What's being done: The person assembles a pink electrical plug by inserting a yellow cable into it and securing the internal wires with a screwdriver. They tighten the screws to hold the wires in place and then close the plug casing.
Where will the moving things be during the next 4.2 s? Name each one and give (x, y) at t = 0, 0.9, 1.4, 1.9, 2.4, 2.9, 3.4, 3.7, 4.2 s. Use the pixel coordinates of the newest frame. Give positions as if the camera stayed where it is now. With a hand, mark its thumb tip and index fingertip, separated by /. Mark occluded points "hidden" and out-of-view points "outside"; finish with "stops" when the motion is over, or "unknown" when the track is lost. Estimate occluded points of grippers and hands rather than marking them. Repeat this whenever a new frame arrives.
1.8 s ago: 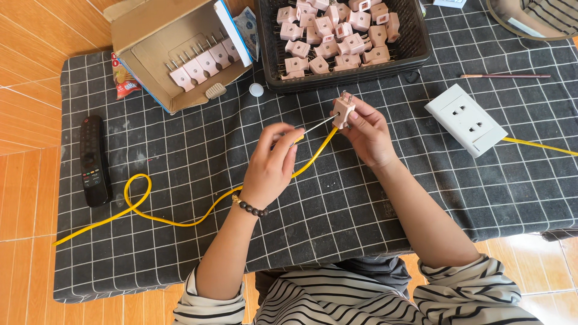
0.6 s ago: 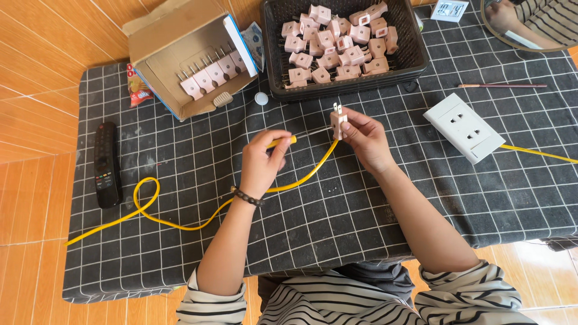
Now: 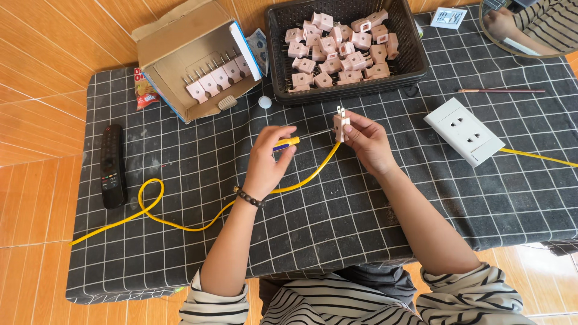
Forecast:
yellow-handled screwdriver: (295, 140) (295, 141) (296, 142) (297, 145) (294, 142) (289, 139) (317, 172) (312, 164) (309, 162)
pink plug casing half: (337, 127) (335, 130) (339, 130) (336, 133) (330, 136) (323, 124) stops
pink plug casing half: (345, 127) (343, 129) (349, 128) (347, 130) (349, 129) (349, 125) (348, 127) (353, 125) (374, 122)
metal plug prong: (343, 113) (341, 113) (347, 115) (345, 121) (346, 119) (346, 118) (341, 118) (331, 107) (327, 100)
left hand: (294, 144)/(294, 128) (291, 145)/(293, 134) (294, 148)/(295, 135) (296, 147)/(295, 141) (293, 145)/(292, 139) (288, 141)/(288, 135) (315, 176)/(315, 167) (310, 169)/(309, 159) (307, 164)/(305, 155)
right hand: (342, 126)/(341, 110) (340, 126)/(338, 112) (336, 126)/(337, 115) (334, 129)/(341, 122) (339, 128)/(342, 122) (341, 126)/(342, 121) (338, 126)/(339, 118) (337, 126)/(345, 111) (359, 126)/(370, 103)

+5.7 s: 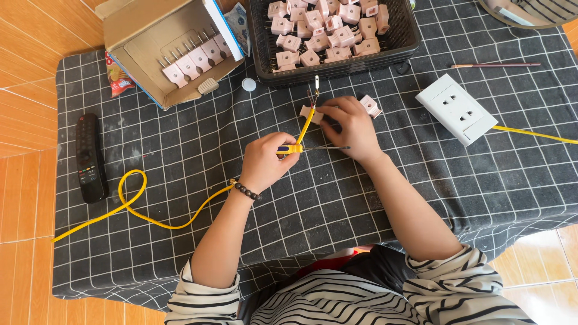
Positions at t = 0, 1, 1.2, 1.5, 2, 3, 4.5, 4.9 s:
yellow-handled screwdriver: (298, 149) (298, 149) (298, 149) (299, 151) (300, 152) (300, 151) (305, 159) (305, 153)
pink plug casing half: (312, 115) (340, 89) (350, 88) (353, 90) (365, 87) stops
metal plug prong: (317, 84) (317, 85) (318, 85) (319, 87) (321, 89) (321, 90) (327, 107) (332, 106)
left hand: (296, 151)/(294, 142) (296, 152)/(295, 142) (297, 153)/(295, 143) (297, 154)/(295, 144) (297, 155)/(297, 147) (298, 154)/(296, 146) (302, 162)/(299, 154) (306, 156)/(301, 141)
right hand: (321, 123)/(317, 113) (339, 102)/(351, 91) (350, 100)/(362, 91) (352, 102)/(365, 91) (361, 98)/(379, 84) (333, 124)/(332, 117) (339, 103)/(338, 98) (332, 104)/(330, 102)

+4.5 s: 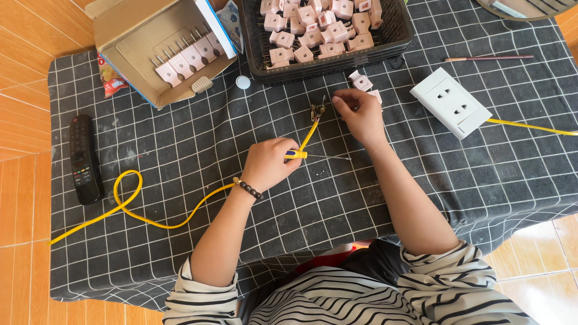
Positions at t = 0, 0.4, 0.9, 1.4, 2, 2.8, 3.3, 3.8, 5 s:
yellow-handled screwdriver: (303, 155) (302, 149) (282, 129) (278, 128) (278, 128) (282, 129) (286, 132) (296, 153) (298, 153)
left hand: (299, 158)/(296, 151) (303, 152)/(298, 137) (282, 134)/(281, 124) (279, 132)/(278, 123) (275, 126)/(279, 122) (279, 130)/(280, 121) (290, 137)/(289, 129) (303, 154)/(301, 147) (305, 152)/(303, 149)
right hand: (335, 99)/(334, 94) (328, 100)/(326, 98) (331, 98)/(328, 96) (331, 100)/(328, 97) (326, 100)/(327, 100) (327, 103)/(327, 100) (330, 103)/(329, 100) (333, 100)/(332, 99) (328, 106)/(330, 105)

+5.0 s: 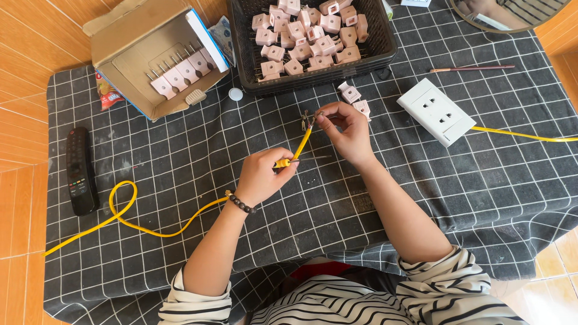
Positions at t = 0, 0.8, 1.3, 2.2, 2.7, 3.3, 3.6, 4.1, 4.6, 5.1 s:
yellow-handled screwdriver: (286, 162) (249, 140) stops
pink plug casing half: (362, 108) (362, 108) (362, 108) (342, 102) (306, 143) (303, 148) (303, 148) (303, 149) (304, 148) (310, 134)
metal plug prong: (315, 116) (316, 120) (300, 145) (300, 151) (294, 146) (294, 149) (294, 149) (294, 148) (294, 147) (302, 129)
left hand: (295, 162)/(293, 159) (254, 142)/(250, 138) (291, 155)/(301, 147) (293, 155)/(297, 151) (284, 148)/(291, 145) (284, 147)/(291, 146) (285, 148)/(293, 146) (281, 146)/(290, 146) (284, 148)/(291, 146) (250, 147)/(251, 131)
right hand: (317, 117)/(318, 116) (319, 114)/(321, 112) (298, 155)/(293, 139) (339, 109)/(343, 101) (306, 131)/(294, 142) (294, 159)/(288, 147) (293, 157)/(287, 147) (294, 154)/(287, 149) (294, 154)/(287, 151) (303, 134)/(298, 129)

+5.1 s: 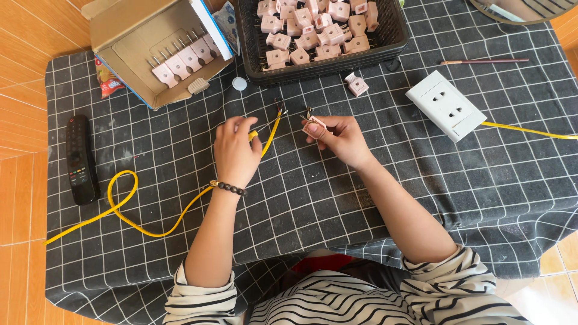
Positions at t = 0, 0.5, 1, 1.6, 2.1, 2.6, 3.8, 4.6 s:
yellow-handled screwdriver: (253, 135) (252, 122) (270, 126) (288, 138) (285, 137) (284, 135) stops
pink plug casing half: (315, 126) (324, 116) (324, 117) (328, 109) (329, 110) stops
metal plug prong: (307, 121) (317, 109) (316, 109) (326, 103) stops
left hand: (254, 138)/(255, 122) (246, 129)/(251, 117) (272, 131)/(267, 120) (288, 139)/(286, 133) (283, 137)/(282, 136) (286, 137)/(284, 131) (278, 135)/(281, 128) (281, 136)/(280, 117)
right hand: (308, 126)/(303, 120) (319, 113)/(313, 110) (317, 111)/(311, 108) (329, 109)/(319, 106) (327, 111)/(320, 104) (325, 113)/(324, 102) stops

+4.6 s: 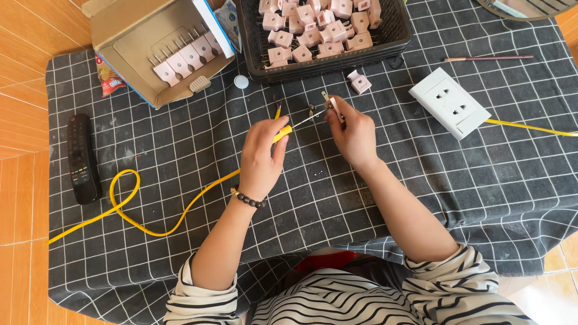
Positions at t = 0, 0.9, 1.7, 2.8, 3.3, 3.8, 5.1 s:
yellow-handled screwdriver: (287, 130) (289, 131) (288, 134) (292, 132) (289, 129) (296, 131) (301, 130)
metal plug prong: (327, 99) (327, 99) (325, 101) (326, 99) (334, 96) (334, 96) (347, 93)
metal plug prong: (312, 111) (312, 111) (312, 111) (312, 111) (312, 111) (317, 108) (329, 107)
left hand: (284, 134)/(283, 115) (283, 136)/(289, 122) (288, 136)/(287, 126) (289, 138)/(289, 132) (286, 135)/(290, 124) (293, 140)/(298, 128) (292, 142)/(302, 131)
right hand: (331, 110)/(330, 98) (330, 111)/(330, 97) (326, 111)/(326, 101) (328, 106)/(318, 109) (334, 102)/(326, 104) (336, 102)/(325, 103) (341, 97)/(335, 98)

